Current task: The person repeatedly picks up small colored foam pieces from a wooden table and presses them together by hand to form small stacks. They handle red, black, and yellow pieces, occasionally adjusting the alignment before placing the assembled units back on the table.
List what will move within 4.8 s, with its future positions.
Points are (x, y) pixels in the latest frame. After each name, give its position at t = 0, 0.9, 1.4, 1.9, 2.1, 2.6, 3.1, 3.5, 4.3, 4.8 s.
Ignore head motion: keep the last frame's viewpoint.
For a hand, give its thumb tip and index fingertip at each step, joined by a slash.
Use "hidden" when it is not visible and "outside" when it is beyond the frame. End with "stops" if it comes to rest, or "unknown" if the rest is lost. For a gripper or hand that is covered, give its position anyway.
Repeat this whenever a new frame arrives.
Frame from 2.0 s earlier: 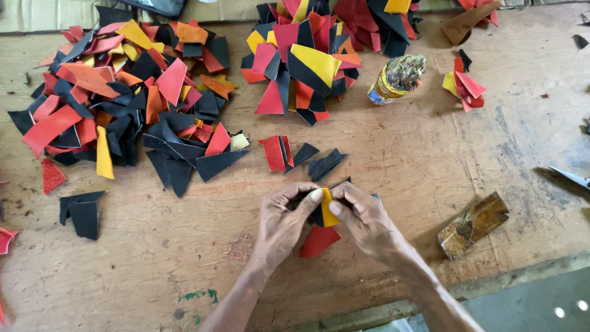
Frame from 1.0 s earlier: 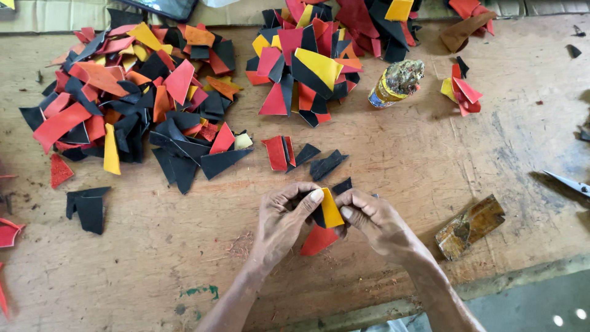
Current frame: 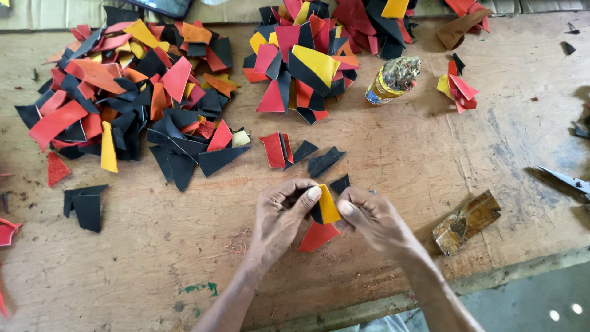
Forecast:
yellow and black joined piece: (324, 205) (321, 207) (338, 160) (301, 75) stops
red triangular piece: (273, 151) (273, 151) (273, 151) (273, 151) (273, 151) (273, 151) (273, 151) (283, 153) (289, 160) (331, 139)
small red strip piece: (288, 148) (288, 148) (288, 148) (288, 148) (288, 148) (288, 148) (288, 148) (296, 151) (278, 166) (291, 173)
black strip piece: (282, 148) (282, 148) (282, 148) (282, 148) (282, 148) (282, 148) (287, 149) (291, 150) (280, 166) (276, 168)
narrow black piece: (334, 155) (334, 155) (333, 159) (333, 164) (331, 163) (342, 162) (354, 160) (356, 161) (363, 164) (363, 164)
left hand: (316, 193)/(320, 191) (316, 194)/(315, 187) (261, 169)/(261, 151) (301, 182)/(295, 153) (310, 195)/(304, 151) (309, 197)/(301, 152) (291, 176)/(287, 148) (289, 169)/(277, 142) (288, 167)/(267, 148) (285, 170)/(278, 154)
right hand: (340, 208)/(335, 216) (320, 223)/(320, 211) (348, 173)/(341, 157) (337, 167)/(329, 156) (338, 165)/(333, 160) (353, 177)/(345, 173) (362, 169)/(363, 159) (339, 162)/(334, 152) (301, 163)/(295, 148) (334, 145)/(336, 138)

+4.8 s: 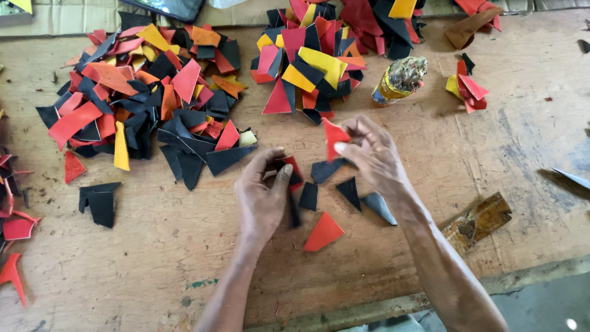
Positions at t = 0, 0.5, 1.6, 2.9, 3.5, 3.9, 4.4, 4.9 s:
red triangular piece: (334, 138) (321, 185) (381, 175) (383, 170) (375, 173) (377, 179) (375, 180) (375, 185)
black strip piece: (279, 167) (285, 169) (283, 175) (288, 178) hidden hidden hidden hidden
black tapered piece: (311, 152) (311, 152) (311, 152) (311, 152) (340, 183) (325, 169) (310, 181) (308, 174)
left hand: (288, 169)/(282, 153) (278, 163)/(269, 154) (270, 163)/(267, 143) (280, 167)/(268, 171) (326, 188)/(334, 171) (317, 176)/(319, 159) (299, 180)/(300, 159) (308, 174)/(305, 167)
right hand: (337, 145)/(339, 138) (314, 203)/(337, 192) (383, 180)/(385, 170) (387, 175)/(389, 163) (381, 185)/(381, 162) (383, 190)/(381, 171) (381, 193)/(380, 176) (381, 200)/(380, 182)

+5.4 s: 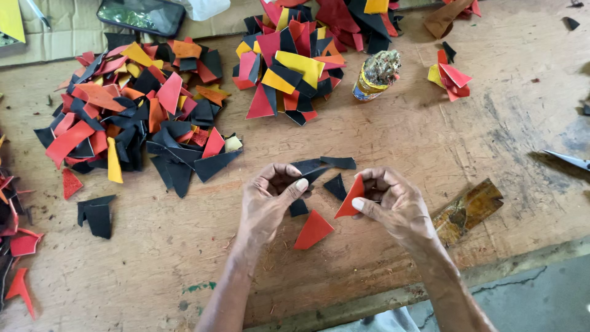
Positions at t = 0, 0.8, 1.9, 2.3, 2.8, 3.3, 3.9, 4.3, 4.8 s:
red triangular piece: (352, 198) (335, 195) (318, 189) (317, 190) (316, 191) (316, 191) (318, 192) (318, 190) (314, 188)
black tapered piece: (311, 174) (303, 194) (301, 185) (300, 185) (301, 187) (301, 187) (303, 187) (302, 187) (298, 184)
left hand: (303, 184)/(298, 175) (298, 198)/(294, 182) (301, 185)/(298, 166) (302, 187)/(297, 166) (302, 185)/(299, 168) (302, 185)/(301, 169) (303, 186)/(302, 169) (303, 186)/(301, 169) (309, 190)/(301, 169)
right hand: (357, 202)/(359, 181) (342, 199)/(339, 180) (324, 206)/(322, 178) (323, 209)/(321, 176) (322, 204)/(320, 176) (326, 198)/(319, 176) (333, 186)/(322, 174) (323, 194)/(320, 174) (317, 194)/(319, 170)

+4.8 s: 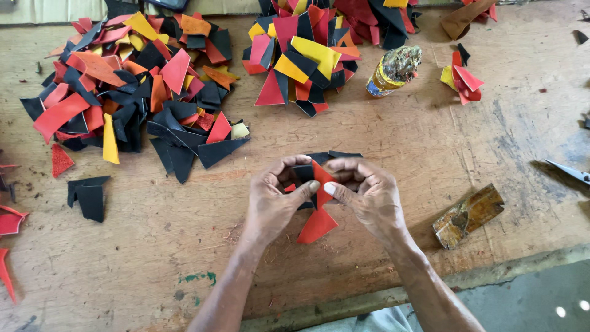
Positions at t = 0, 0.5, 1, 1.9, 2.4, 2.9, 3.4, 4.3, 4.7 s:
red triangular piece: (323, 183) (323, 169) (314, 167) (309, 190) (311, 191) (312, 196) (311, 193) (299, 189) (303, 191)
black tapered piece: (304, 177) (316, 187) (331, 185) (330, 194) (326, 194) (323, 197) (318, 194) (310, 188) (315, 192)
left hand: (317, 184)/(311, 161) (328, 193)/(324, 171) (313, 179)/(311, 168) (314, 184)/(311, 172) (315, 182)/(312, 170) (314, 180)/(312, 174) (310, 179)/(310, 170) (302, 176)/(297, 162) (308, 179)/(304, 167)
right hand: (326, 188)/(329, 164) (336, 180)/(345, 158) (329, 193)/(336, 170) (330, 185)/(329, 170) (328, 186)/(328, 173) (327, 187)/(325, 173) (325, 192)/(324, 172) (371, 175)/(366, 166) (364, 181)/(349, 168)

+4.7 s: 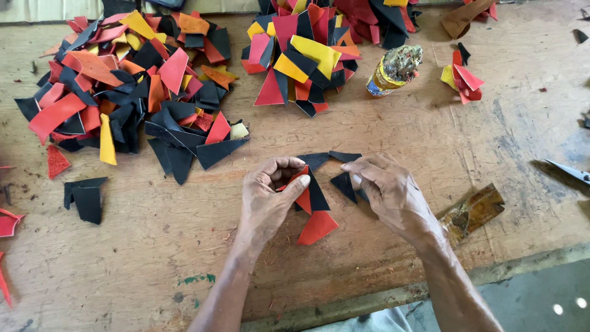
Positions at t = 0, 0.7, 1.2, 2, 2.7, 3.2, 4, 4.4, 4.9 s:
red triangular piece: (301, 191) (315, 200) (332, 219) (322, 193) (309, 182) (314, 185) (307, 179) stops
black tapered piece: (317, 194) (328, 195) (339, 182) stops
black triangular piece: (344, 185) (341, 182) (354, 171) (365, 172) (355, 179) (334, 188) (326, 183) stops
glossy gray-black piece: (363, 195) (343, 213) (339, 209) (330, 201) stops
left hand: (306, 179)/(302, 166) (317, 189)/(312, 171) (338, 216)/(350, 190) (326, 196)/(325, 174) (312, 183)/(311, 165) (315, 187)/(316, 170) (309, 181)/(307, 164) stops
right hand: (363, 181)/(347, 168) (334, 189)/(343, 183) (356, 168)/(361, 163) (366, 182)/(371, 167) (349, 193)/(357, 174) (337, 189)/(337, 169) (336, 189)/(339, 177) (335, 184)/(337, 175) (339, 177)/(335, 174)

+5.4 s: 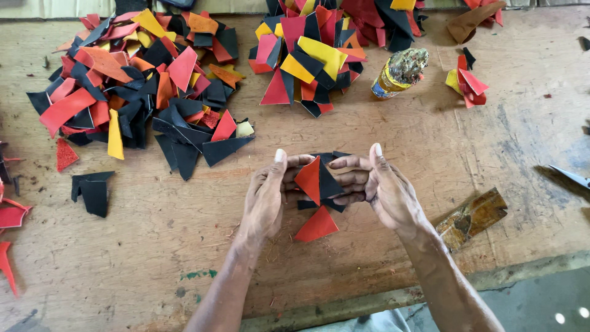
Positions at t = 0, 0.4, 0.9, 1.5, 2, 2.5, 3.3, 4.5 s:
red triangular piece: (309, 179) (311, 183) (274, 164) (293, 174) (287, 173) (290, 168) (298, 172) (306, 175)
broad blue-black piece: (321, 157) (321, 157) (321, 157) (321, 157) (314, 163) (318, 140) (330, 141) (325, 183)
black triangular piece: (330, 184) (327, 186) (378, 169) (374, 188) (366, 188) (355, 188) (355, 188) hidden
left hand: (280, 153)/(311, 161) (309, 174)/(312, 160) (268, 153)/(272, 141) (293, 169)/(296, 155) (287, 169)/(291, 156) (284, 166)/(289, 154) (295, 168)/(297, 154) (310, 183)/(308, 158)
right hand: (380, 146)/(333, 165) (369, 154)/(332, 172) (392, 170)/(394, 158) (382, 191)/(382, 179) (332, 171)/(325, 157) (330, 146)/(328, 134) (343, 150)/(340, 139) (330, 180)/(330, 157)

